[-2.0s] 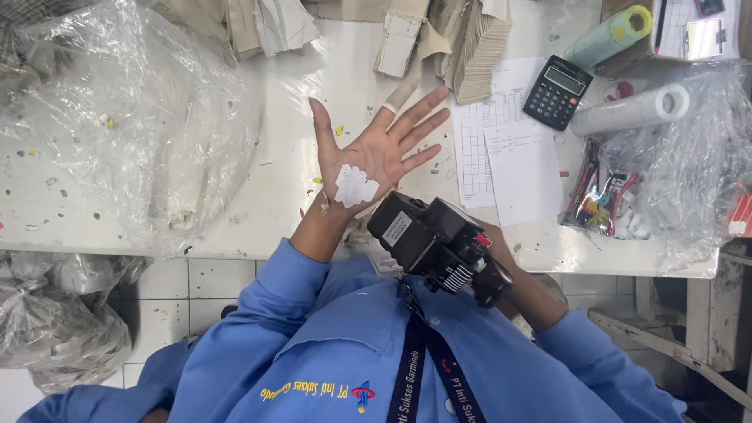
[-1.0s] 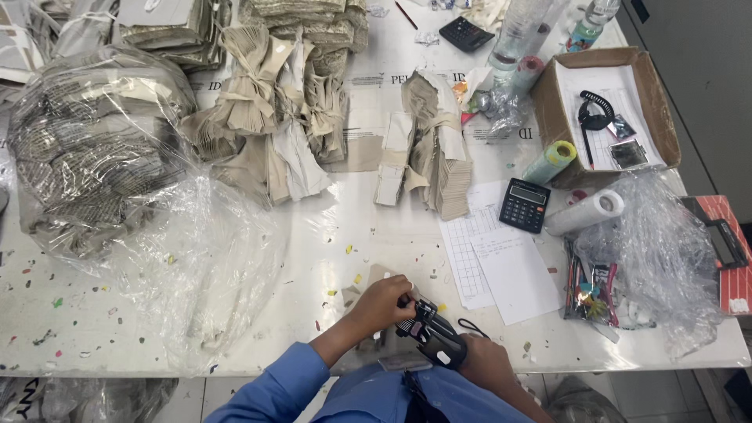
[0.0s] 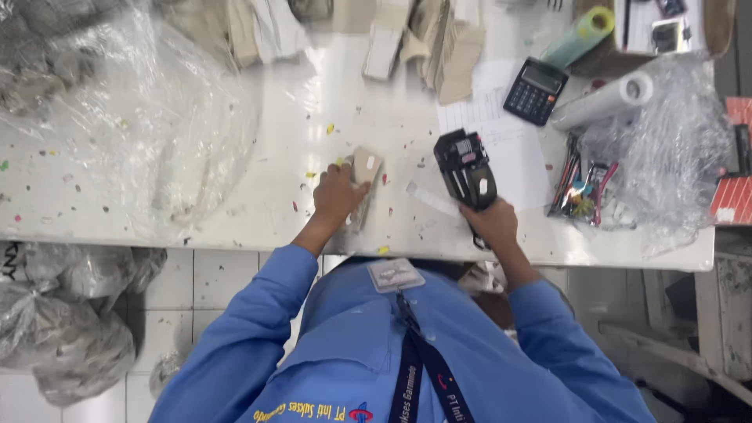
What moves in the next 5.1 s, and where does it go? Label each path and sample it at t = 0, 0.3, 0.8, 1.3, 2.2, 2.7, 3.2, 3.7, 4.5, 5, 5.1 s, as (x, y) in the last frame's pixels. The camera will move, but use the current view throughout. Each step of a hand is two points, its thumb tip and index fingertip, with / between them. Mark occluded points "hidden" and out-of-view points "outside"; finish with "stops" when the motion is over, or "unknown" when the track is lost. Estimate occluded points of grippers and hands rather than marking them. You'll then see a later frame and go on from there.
black handheld label gun: (466, 172) (468, 174) (465, 174) (465, 174) (422, 217) (413, 233) (419, 222) (430, 224) (412, 224) (428, 242) (418, 234)
small stack of beige fabric pieces: (361, 182) (355, 186) (379, 199) (352, 207) (344, 205) (343, 200) (343, 203) (346, 194) (340, 196) stops
left hand: (370, 194)/(347, 180) (361, 193)/(333, 187) (378, 210)/(364, 195) (353, 205)/(355, 197) (358, 188)/(348, 193) (361, 182)/(352, 183) (352, 200)/(349, 195) (361, 183)/(352, 184) stops
right hand: (461, 213)/(482, 217) (459, 208)/(500, 194) (388, 179)/(395, 173) (387, 196)/(412, 181) (427, 250)/(438, 251) (434, 266)/(435, 246) (419, 247)/(427, 245) (428, 247)/(437, 239) (420, 248)/(428, 239) (434, 260)/(442, 244) (426, 253)/(433, 241)

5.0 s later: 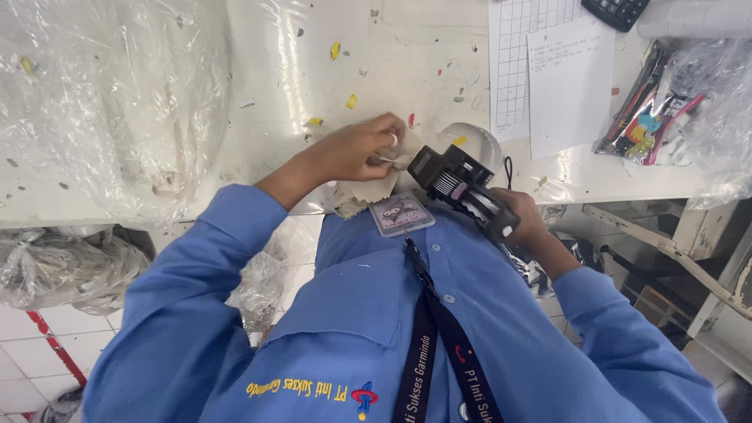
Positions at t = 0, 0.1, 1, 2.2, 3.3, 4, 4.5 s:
black handheld label gun: (461, 189) (448, 179) (452, 185) (500, 93) (499, 103) stops
small stack of beige fabric pieces: (376, 174) (370, 171) (373, 161) (383, 189) (401, 119) (388, 103) (386, 125)
left hand: (394, 154)/(382, 153) (393, 154)/(382, 153) (378, 185)/(373, 174) (397, 193)/(371, 166) (407, 107)/(404, 107) (385, 57)/(378, 64) (406, 146)/(412, 126)
right hand: (478, 230)/(485, 207) (467, 218)/(474, 201) (470, 231)/(476, 205) (486, 152)/(520, 121) (418, 95)/(418, 87) (412, 48)/(403, 64) (424, 72)/(420, 69)

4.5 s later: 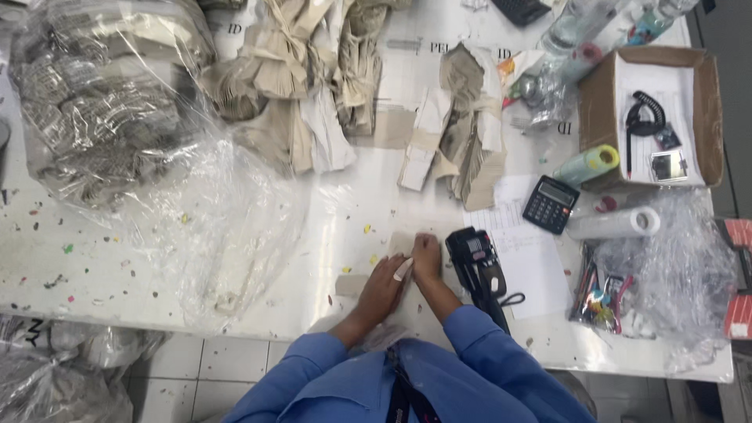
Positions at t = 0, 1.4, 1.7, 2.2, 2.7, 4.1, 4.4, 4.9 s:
black handheld label gun: (478, 270) (441, 305) (440, 304) (435, 304) (445, 311) (474, 257) (475, 257) (453, 319)
left hand: (405, 278)/(410, 265) (395, 268)/(386, 272) (393, 270)/(382, 272) (391, 272)/(383, 276) (389, 285)/(378, 287) (392, 262)/(385, 267) (392, 273)/(383, 274) (397, 261)/(388, 261)
right hand: (421, 240)/(419, 239) (466, 335)/(465, 315) (463, 331)/(467, 313) (458, 327)/(463, 309) (460, 333)/(464, 313) (466, 276)/(486, 245) (463, 295)/(485, 287) (460, 335)/(469, 330)

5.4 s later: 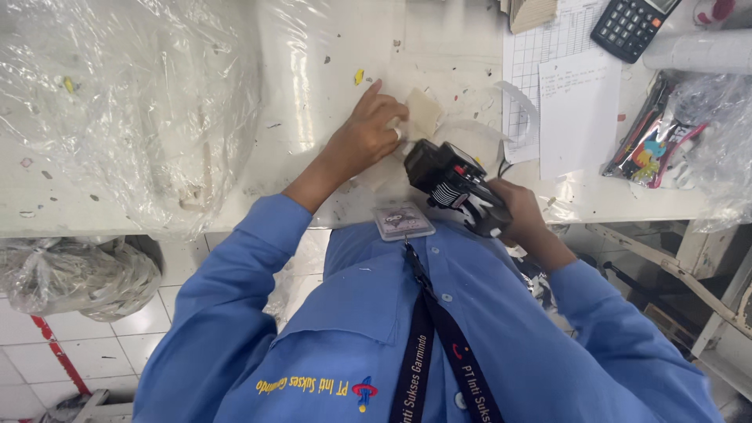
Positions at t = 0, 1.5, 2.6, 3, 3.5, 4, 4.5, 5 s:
black handheld label gun: (455, 184) (435, 178) (443, 183) (452, 187) (445, 192) (442, 187) (425, 174) (438, 186)
small stack of beige fabric pieces: (401, 141) (387, 144) (382, 142) (385, 134) (382, 141) (372, 141) stops
left hand: (411, 149)/(391, 146) (394, 138)/(377, 142) (393, 143)/(374, 143) (396, 150)/(375, 148) (383, 146)/(363, 146) (382, 139)/(364, 142) (378, 140)/(359, 145) (373, 149)/(359, 153)
right hand: (471, 218)/(484, 206) (466, 214)/(466, 194) (462, 208)/(472, 190) (463, 211)/(473, 198) (465, 215)/(476, 197) (462, 209)/(474, 192) (454, 211)/(458, 188) (457, 206)/(465, 191)

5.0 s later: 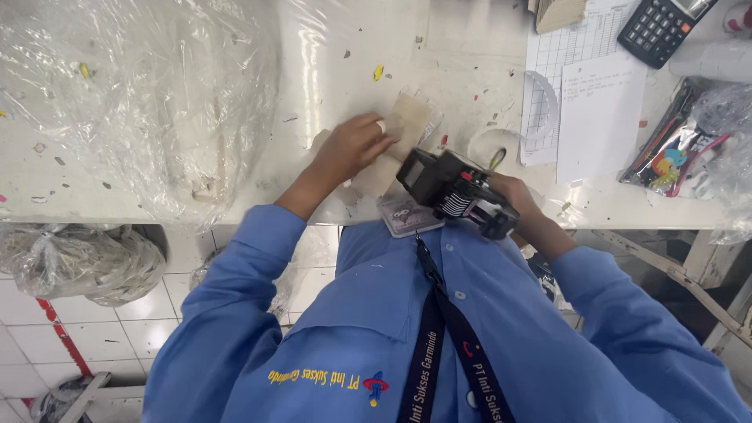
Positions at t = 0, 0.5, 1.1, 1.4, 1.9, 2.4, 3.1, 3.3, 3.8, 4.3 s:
black handheld label gun: (456, 192) (458, 193) (444, 184) (441, 183) (461, 192) (458, 192) (444, 180) (441, 179) (469, 196) (474, 195)
small stack of beige fabric pieces: (395, 145) (390, 145) (386, 153) (385, 154) (388, 149) (385, 161) (379, 165) (378, 161) (391, 159) (405, 163)
left hand: (395, 153)/(380, 156) (397, 158)/(387, 158) (392, 149)/(376, 153) (391, 147)/(374, 155) (395, 157)/(376, 165) (392, 160)/(374, 162) (390, 154)/(371, 156) (386, 156)/(367, 163) (401, 142)/(391, 138) (409, 167)/(396, 165)
right hand: (474, 213)/(482, 198) (468, 222)/(479, 206) (472, 211)/(477, 197) (468, 206)/(477, 200) (472, 210)/(475, 203) (479, 222)/(486, 201) (476, 206)/(479, 193) (476, 210)/(476, 196) (493, 235)/(495, 213) (477, 241)/(494, 232)

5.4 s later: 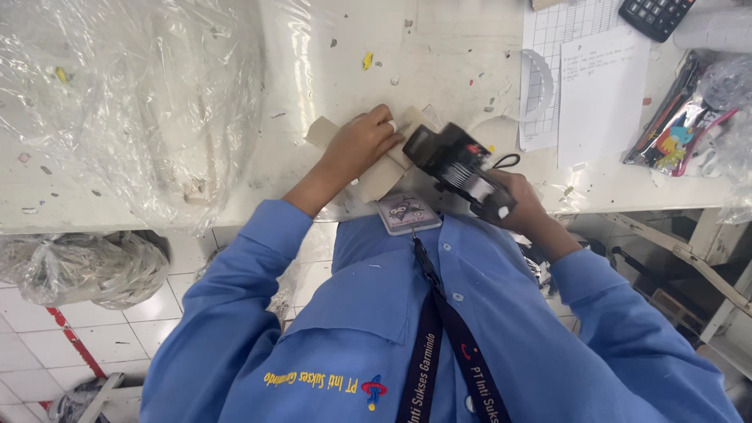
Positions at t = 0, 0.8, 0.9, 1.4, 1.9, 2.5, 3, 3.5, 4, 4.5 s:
black handheld label gun: (458, 168) (515, 133) (525, 115) (529, 109) (529, 109) (529, 109) (529, 109) (529, 109) (523, 101) (483, 192)
small stack of beige fabric pieces: (388, 155) (391, 155) (388, 156) (397, 164) (399, 163) (396, 158) (399, 169) (400, 162) (400, 165) (392, 162)
left hand: (402, 141)/(385, 148) (385, 193)/(362, 176) (375, 204)/(359, 189) (397, 165)/(387, 166) (424, 164)/(407, 150) (416, 134)/(404, 144) (405, 175)/(387, 184) (405, 166)/(396, 168) (408, 154)/(394, 159) (417, 165)/(405, 161)
right hand: (476, 212)/(486, 196) (505, 183)/(528, 179) (507, 160)/(530, 163) (427, 159)/(423, 148) (465, 173)/(467, 162) (424, 196)/(430, 191) (434, 155)/(436, 144) (465, 155)/(504, 144) (505, 156)/(527, 165) (493, 243)/(505, 231)

